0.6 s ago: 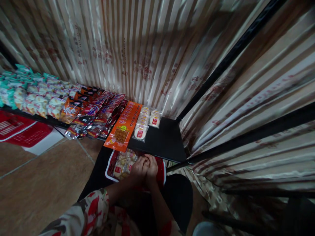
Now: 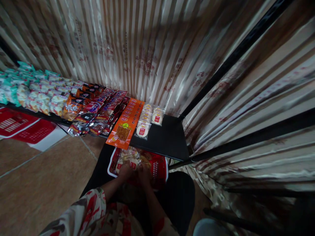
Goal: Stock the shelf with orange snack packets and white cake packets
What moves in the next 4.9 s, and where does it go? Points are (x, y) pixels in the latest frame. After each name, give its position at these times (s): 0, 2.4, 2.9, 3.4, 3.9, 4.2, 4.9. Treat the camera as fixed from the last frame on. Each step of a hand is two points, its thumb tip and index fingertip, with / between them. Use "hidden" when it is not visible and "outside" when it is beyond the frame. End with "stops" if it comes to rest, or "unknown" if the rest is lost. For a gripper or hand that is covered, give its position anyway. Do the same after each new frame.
white cake packet with red label: (134, 164) (139, 165) (142, 164) (146, 162) (150, 158) (154, 153) (158, 146)
left hand: (131, 167)/(131, 163) (136, 168)/(135, 159) (137, 165)/(140, 158) (140, 163)/(144, 156) (144, 160)/(148, 153) (147, 156)/(151, 149) (150, 151)/(154, 142)

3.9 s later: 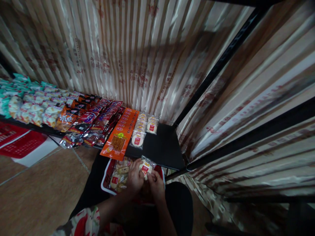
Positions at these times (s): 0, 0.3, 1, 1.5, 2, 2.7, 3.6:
white cake packet with red label: (145, 168) (149, 163) (152, 155) (154, 150) (154, 145) (154, 139) (153, 133)
left hand: (140, 171)/(143, 163) (142, 167)/(146, 158) (145, 161)/(149, 151) (148, 155)/(151, 147) (151, 152)/(152, 143) (152, 151)/(155, 140) (153, 145)/(154, 136)
right hand: (149, 173)/(148, 172) (153, 168)/(151, 167) (156, 159)/(155, 158) (158, 154)/(157, 153) (158, 148)/(157, 147) (158, 142)/(157, 140) (156, 136)/(157, 135)

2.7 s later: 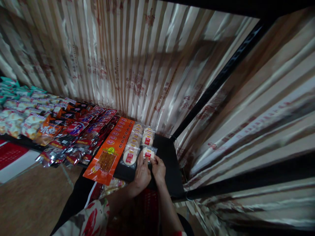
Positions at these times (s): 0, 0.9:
white cake packet with red label: (149, 155) (148, 147)
left hand: (145, 171)/(149, 156) (147, 163)/(148, 151)
right hand: (152, 159)/(152, 156) (152, 151)/(152, 149)

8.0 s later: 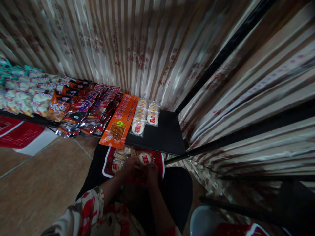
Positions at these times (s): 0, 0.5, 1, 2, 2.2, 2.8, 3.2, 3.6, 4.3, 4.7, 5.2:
white cake packet with red label: (145, 159) (141, 162) (145, 163) (154, 144) (155, 140) (155, 131) (154, 127) (154, 124) stops
right hand: (148, 162)/(148, 162) (144, 165)/(144, 165) (150, 164)/(149, 164) (159, 145)/(158, 145) (161, 142)/(160, 142) (161, 133)/(159, 133) (159, 129)/(158, 129) (159, 126)/(158, 126) (158, 125)/(157, 124) stops

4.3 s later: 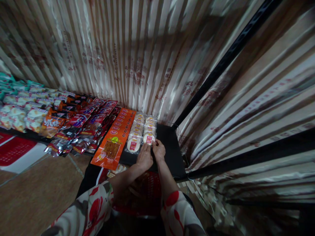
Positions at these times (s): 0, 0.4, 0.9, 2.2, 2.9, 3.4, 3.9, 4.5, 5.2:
white cake packet with red label: hidden hidden hidden hidden hidden hidden (136, 184) (138, 184) (144, 176)
left hand: (149, 156)/(149, 145) (149, 155)/(149, 145) (149, 156)/(150, 145) (141, 191)/(145, 183) (135, 203)/(137, 194) (133, 197)/(135, 193) (132, 187)/(134, 186) (133, 184)/(135, 183) (138, 176)/(139, 174)
right hand: (154, 142)/(154, 140) (153, 141)/(154, 139) (153, 142)/(155, 138) (143, 178)/(139, 174) unknown

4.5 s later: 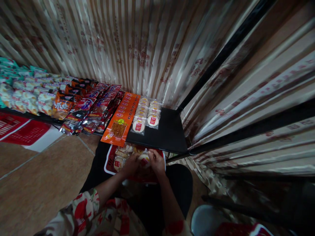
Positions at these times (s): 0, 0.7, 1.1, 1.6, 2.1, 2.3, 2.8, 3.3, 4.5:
white cake packet with red label: (144, 159) (150, 152) (153, 146) (154, 141) (155, 137) (156, 136) (155, 131) (154, 128) (153, 126)
left hand: (140, 159)/(142, 159) (144, 152)/(145, 151) (147, 147)/(148, 145) (147, 144)/(147, 138) (148, 144)/(149, 136) (150, 146)/(150, 134) (150, 147)/(153, 135) (152, 144)/(154, 133) (153, 142)/(151, 132)
right hand: (150, 152)/(148, 151) (159, 150)/(158, 149) (157, 150)/(158, 146) (158, 144)/(159, 141) (160, 139)/(160, 137) (160, 137)/(161, 136) (159, 133)/(160, 132) (158, 129)/(159, 128) (157, 128)/(159, 126)

